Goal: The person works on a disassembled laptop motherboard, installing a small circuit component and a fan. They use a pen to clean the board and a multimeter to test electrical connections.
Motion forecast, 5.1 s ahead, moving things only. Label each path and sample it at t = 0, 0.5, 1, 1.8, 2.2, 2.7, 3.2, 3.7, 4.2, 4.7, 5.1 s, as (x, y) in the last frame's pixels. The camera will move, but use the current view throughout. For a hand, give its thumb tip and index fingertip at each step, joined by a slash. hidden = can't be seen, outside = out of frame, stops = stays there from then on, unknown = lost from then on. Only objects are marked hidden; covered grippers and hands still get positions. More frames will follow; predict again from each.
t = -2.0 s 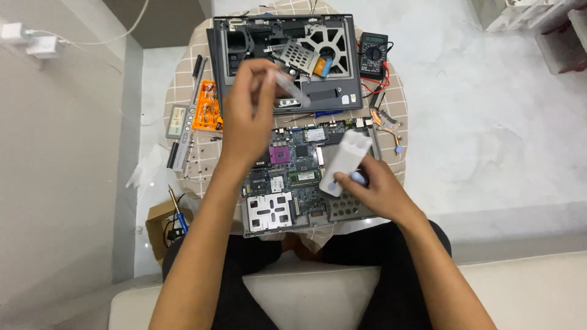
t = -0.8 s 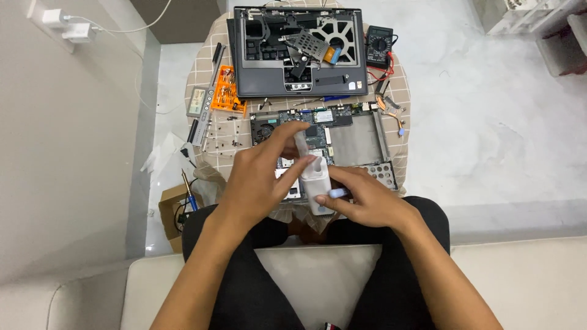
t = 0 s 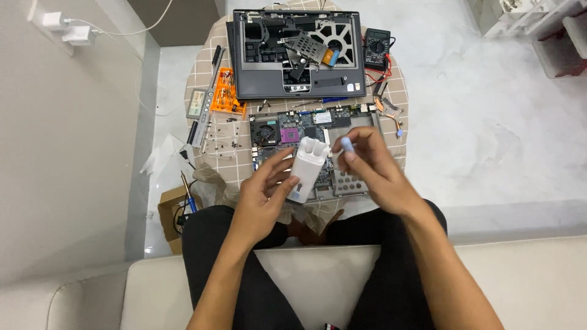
white cleaning kit case: (307, 170) (303, 177) (308, 167) (294, 153) (295, 153) (152, 205) (171, 209) stops
small translucent spray bottle: (307, 146) (315, 160) (311, 147) (279, 124) (285, 129) hidden hidden hidden hidden hidden hidden
light blue cleaning pen: (348, 146) (345, 153) (323, 150) (289, 121) (294, 126) (139, 197) hidden hidden hidden hidden hidden
black digital multimeter: (376, 50) (376, 50) (376, 50) (376, 50) (376, 50) (376, 50) (376, 50) (376, 50) (376, 50) (378, 46) (396, 34)
left hand: (295, 179)/(290, 147) (300, 186)/(303, 159) (300, 179)/(299, 154) (288, 162)/(264, 115) (293, 167)/(276, 118) (157, 208)/(131, 196) (157, 225)/(142, 217) (168, 197)/(163, 186) (274, 98)/(272, 87) (271, 96)/(272, 85) (277, 94)/(274, 84)
right hand: (350, 155)/(344, 139) (345, 158)/(339, 150) (324, 175)/(314, 129) (303, 185)/(303, 150) (297, 177)/(301, 158) (332, 191)/(328, 170) (350, 191)/(345, 180) (387, 151)/(382, 149) (414, 76)/(418, 67) (365, 55)/(397, 38) (387, 37)/(408, 22)

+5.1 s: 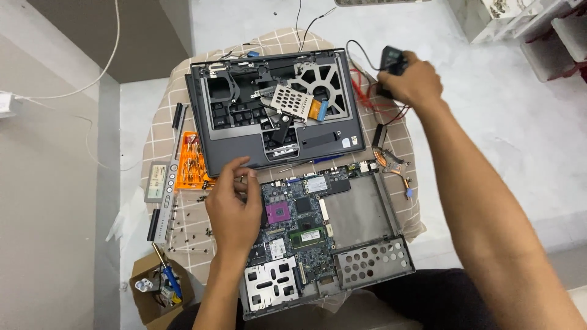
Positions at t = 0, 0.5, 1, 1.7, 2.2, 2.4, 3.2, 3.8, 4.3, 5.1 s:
black digital multimeter: (392, 72) (472, 25) outside (387, 250) (359, 214) (356, 213) (349, 216) stops
red multimeter probe: (365, 99) (395, 88) (345, 184) outside (294, 319) (298, 322) (263, 326) (312, 323) (292, 247) (270, 194)
black multimeter probe: hidden hidden hidden (435, 219) (408, 196) (408, 196) (435, 200) (435, 199) (365, 192) (358, 161)
left hand: (253, 174)/(248, 159) (252, 174)/(246, 158) outside/(384, 325) outside/(291, 322) (311, 318)/(321, 313) (318, 322)/(326, 314) outside/(312, 308) outside/(307, 327) (265, 254)/(267, 248) (248, 193)/(268, 196)
right hand: (380, 74)/(403, 53) (469, 4)/(482, 7) outside/(496, 258) (372, 263)/(416, 208) (344, 228)/(380, 182) (344, 232)/(379, 184) (432, 220)/(452, 200) (490, 206)/(488, 233) (396, 206)/(381, 198) (390, 164)/(375, 155)

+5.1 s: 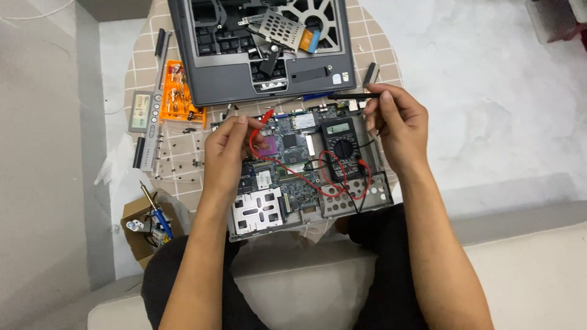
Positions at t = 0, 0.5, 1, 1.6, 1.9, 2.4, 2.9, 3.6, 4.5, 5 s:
red multimeter probe: (262, 121) (266, 125) (252, 123) (241, 125) (242, 127) (242, 124) (245, 125) (246, 125) (251, 130) (252, 129)
black multimeter probe: (353, 96) (355, 100) (315, 104) (294, 115) (294, 114) (290, 113) (290, 115) (290, 116) (268, 131) (271, 133)
left hand: (240, 117)/(261, 124) (275, 141)/(265, 126) (241, 116)/(251, 115) (245, 125)/(245, 119) (245, 126)/(236, 123) (245, 122)/(244, 121) (246, 120)/(248, 122) (248, 122)/(250, 123) (257, 128)/(260, 125) (256, 126)/(260, 125)
right hand: (386, 93)/(371, 85) (377, 101)/(368, 91) (316, 106)/(318, 89) (291, 121)/(285, 111) (293, 118)/(287, 109) (292, 115)/(287, 107) (291, 117)/(284, 109) (289, 120)/(280, 111) (278, 146)/(266, 139) (278, 149)/(267, 145)

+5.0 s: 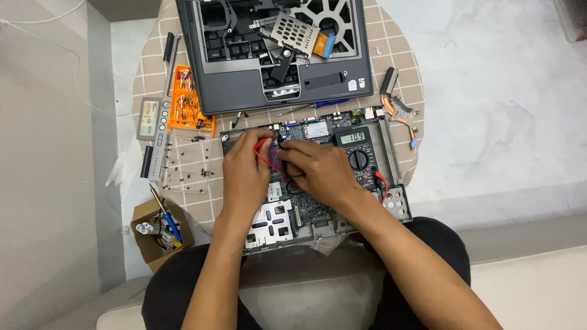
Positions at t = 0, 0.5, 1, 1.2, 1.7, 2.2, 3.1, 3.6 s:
red multimeter probe: (263, 141) (261, 138) (265, 141) (271, 138) (272, 140) (273, 139) (274, 140) (281, 141)
black multimeter probe: (283, 144) (291, 140) (292, 142) (294, 144) (291, 144) (290, 144) (288, 145) (304, 147)
left hand: (268, 139)/(272, 137) (265, 140)/(270, 134) (265, 143)/(274, 131) (266, 154)/(278, 135) (266, 168)/(280, 142) (268, 169)/(281, 141) (272, 170)/(282, 144) (275, 170)/(285, 145)
right hand: (290, 162)/(279, 157) (296, 145)/(289, 136) (297, 149)/(292, 141) (299, 150)/(291, 146) (300, 153)/(292, 150) (298, 153)/(290, 150) (299, 157)/(291, 157) (303, 150)/(305, 142)

